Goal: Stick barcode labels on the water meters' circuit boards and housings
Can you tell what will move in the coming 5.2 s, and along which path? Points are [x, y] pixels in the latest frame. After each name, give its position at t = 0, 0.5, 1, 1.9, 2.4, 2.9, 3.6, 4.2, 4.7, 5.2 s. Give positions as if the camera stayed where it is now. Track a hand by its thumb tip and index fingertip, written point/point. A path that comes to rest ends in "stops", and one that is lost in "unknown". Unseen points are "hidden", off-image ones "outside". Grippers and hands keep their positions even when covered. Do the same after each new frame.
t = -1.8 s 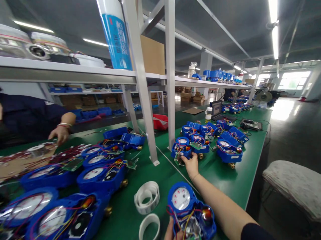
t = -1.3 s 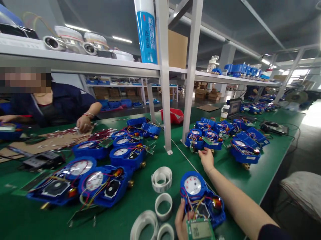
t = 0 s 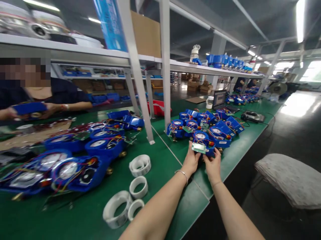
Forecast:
blue water meter with wired circuit board: [202, 143] hidden hidden [162, 201] stops
left hand: [203, 152]/[199, 145] outside unknown

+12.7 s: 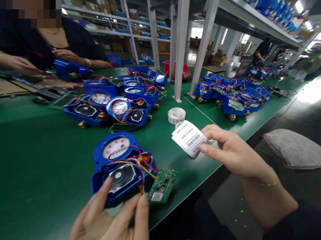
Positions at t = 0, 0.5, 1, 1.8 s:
large barcode label roll: [190, 139] [189, 215] outside outside
left hand: [139, 200]/[141, 198] outside/[117, 226] outside outside/[137, 237]
right hand: [197, 150]/[197, 156] [211, 223]/[211, 226] outside outside

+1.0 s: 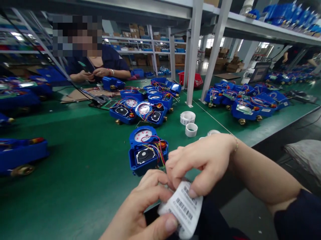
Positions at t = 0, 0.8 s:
large barcode label roll: [183, 209] [156, 189]
left hand: [176, 216]/[179, 217] [154, 195]/[156, 182]
right hand: [189, 200]/[192, 199] [165, 197]/[168, 200]

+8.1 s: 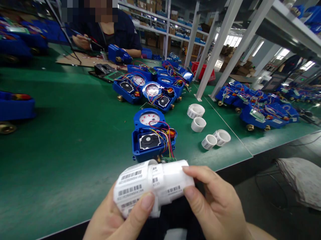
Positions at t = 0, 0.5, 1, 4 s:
large barcode label roll: [140, 189] [138, 192] [138, 192] [114, 195]
small barcode sticker: [174, 190] [172, 194] [170, 198] [210, 157]
right hand: [188, 190]/[182, 175] [186, 187]/[176, 186] [187, 192]/[177, 198] [174, 205]/[208, 172]

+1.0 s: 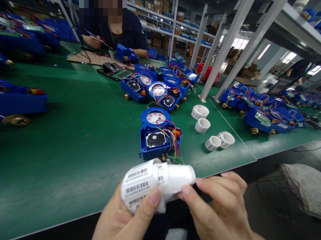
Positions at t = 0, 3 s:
large barcode label roll: [145, 187] [122, 189]
small barcode sticker: [177, 194] [219, 156]
left hand: [156, 185]/[150, 169] [131, 189]/[120, 167]
right hand: [194, 190]/[184, 195] [182, 201]/[217, 170]

